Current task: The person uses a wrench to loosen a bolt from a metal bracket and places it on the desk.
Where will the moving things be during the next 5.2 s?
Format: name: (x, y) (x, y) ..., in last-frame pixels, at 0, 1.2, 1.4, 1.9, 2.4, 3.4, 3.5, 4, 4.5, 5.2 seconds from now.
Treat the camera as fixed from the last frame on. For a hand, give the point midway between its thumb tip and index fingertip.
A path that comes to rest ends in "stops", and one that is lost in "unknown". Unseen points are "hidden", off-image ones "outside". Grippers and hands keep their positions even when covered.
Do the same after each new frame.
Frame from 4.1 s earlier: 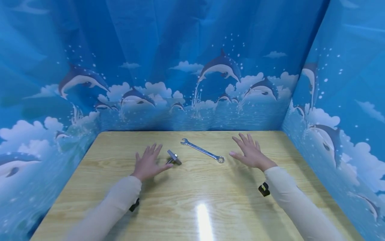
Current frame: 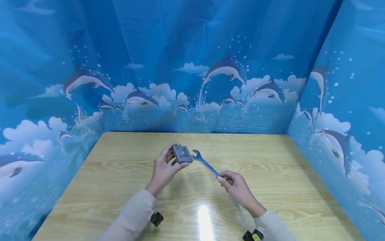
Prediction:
silver combination wrench: (214, 171) (203, 182) (203, 185) (202, 187) (202, 189) (214, 181) (214, 178) (213, 172) (212, 171) (220, 167)
square metal bracket with bolt: (182, 155) (182, 158) (182, 159) (182, 161) (184, 163) (188, 176) (189, 179) (195, 195) (199, 200) (195, 190)
left hand: (183, 153) (184, 157) (185, 159) (186, 160) (187, 162) (188, 176) (189, 179) (196, 194) (199, 199) (194, 190)
right hand: (217, 179) (201, 188) (200, 190) (199, 192) (198, 194) (210, 182) (211, 180) (211, 173) (211, 173) (220, 167)

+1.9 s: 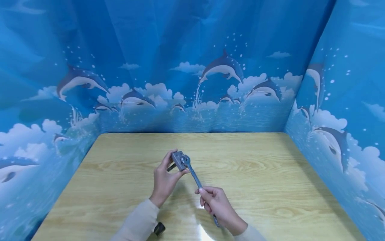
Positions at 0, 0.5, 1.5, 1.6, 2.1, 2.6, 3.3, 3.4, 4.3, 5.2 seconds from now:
silver combination wrench: (200, 187) (200, 189) (212, 180) (212, 178) (211, 172) (210, 171) (218, 167) (219, 166) (209, 183) (202, 188)
square metal bracket with bolt: (179, 161) (181, 163) (185, 177) (187, 180) (193, 195) (196, 200) (193, 191) (191, 186) (182, 164) (182, 164)
left hand: (183, 160) (184, 163) (186, 176) (187, 180) (193, 194) (197, 199) (192, 190) (191, 185) (183, 163) (184, 164)
right hand: (197, 192) (196, 195) (208, 182) (208, 180) (209, 173) (208, 173) (217, 166) (219, 165) (207, 186) (198, 191)

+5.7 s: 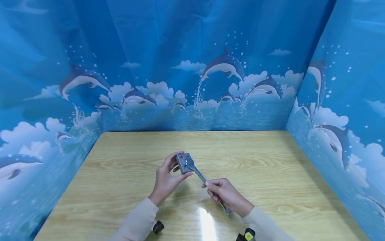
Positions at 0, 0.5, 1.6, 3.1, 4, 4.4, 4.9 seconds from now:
silver combination wrench: (206, 183) (213, 174) (208, 162) (218, 178) (203, 191) (202, 191) (207, 186)
square metal bracket with bolt: (185, 163) (189, 171) (202, 189) (186, 166) (183, 168) (183, 168) (186, 167)
left hand: (186, 163) (189, 171) (202, 187) (187, 165) stops
right hand: (203, 186) (211, 176) (206, 160) (217, 179) (200, 192) (198, 192) (204, 188)

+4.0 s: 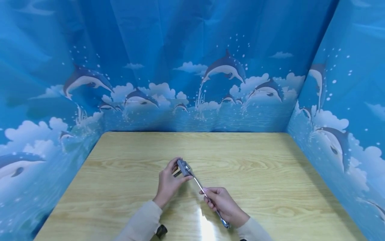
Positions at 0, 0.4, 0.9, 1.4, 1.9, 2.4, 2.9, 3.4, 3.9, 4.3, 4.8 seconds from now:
silver combination wrench: (204, 191) (202, 191) (207, 187) (215, 173) (210, 166) (204, 169) (215, 159) (228, 168) (216, 180) (209, 186) (209, 187)
square metal bracket with bolt: (183, 168) (184, 168) (187, 168) (191, 176) (199, 192) (202, 199) (199, 192) (191, 178) (188, 168) stops
left hand: (186, 167) (186, 167) (188, 168) (190, 176) (198, 192) (202, 196) (199, 191) (191, 177) (189, 167) stops
right hand: (200, 193) (198, 192) (205, 189) (212, 175) (207, 168) (202, 170) (212, 162) (227, 169) (214, 182) (206, 187) (209, 192)

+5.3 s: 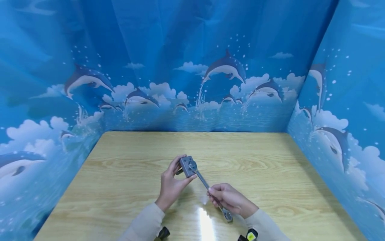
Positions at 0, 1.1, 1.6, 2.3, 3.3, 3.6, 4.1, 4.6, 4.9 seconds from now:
silver combination wrench: (208, 188) (218, 169) (209, 169) (224, 162) (218, 189) (211, 191) (208, 195) (206, 196) (209, 194)
square metal bracket with bolt: (188, 167) (204, 193) (208, 199) (202, 191) (189, 169) stops
left hand: (189, 165) (205, 194) (208, 200) (202, 190) (190, 169) stops
right hand: (206, 194) (217, 167) (207, 168) (224, 163) (215, 190) (209, 194) (205, 197) (203, 198) (205, 196)

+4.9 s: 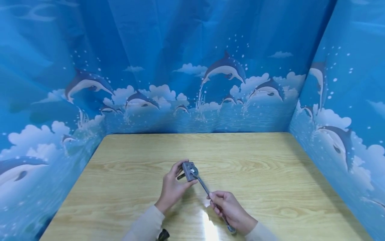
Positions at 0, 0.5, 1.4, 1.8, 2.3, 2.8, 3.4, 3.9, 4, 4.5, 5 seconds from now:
silver combination wrench: (210, 195) (219, 188) (213, 168) (205, 173) (208, 172) (225, 164) (225, 177) (214, 189) (212, 190) (208, 194) (209, 194)
square metal bracket with bolt: (190, 172) (193, 175) (202, 195) (205, 202) (205, 203) (198, 194) (192, 175) (189, 169) stops
left hand: (192, 171) (193, 175) (203, 195) (207, 201) (206, 203) (199, 193) (192, 175) (189, 169) stops
right hand: (207, 198) (216, 189) (211, 169) (204, 176) (206, 177) (222, 166) (224, 178) (210, 189) (208, 190) (204, 192) (204, 193)

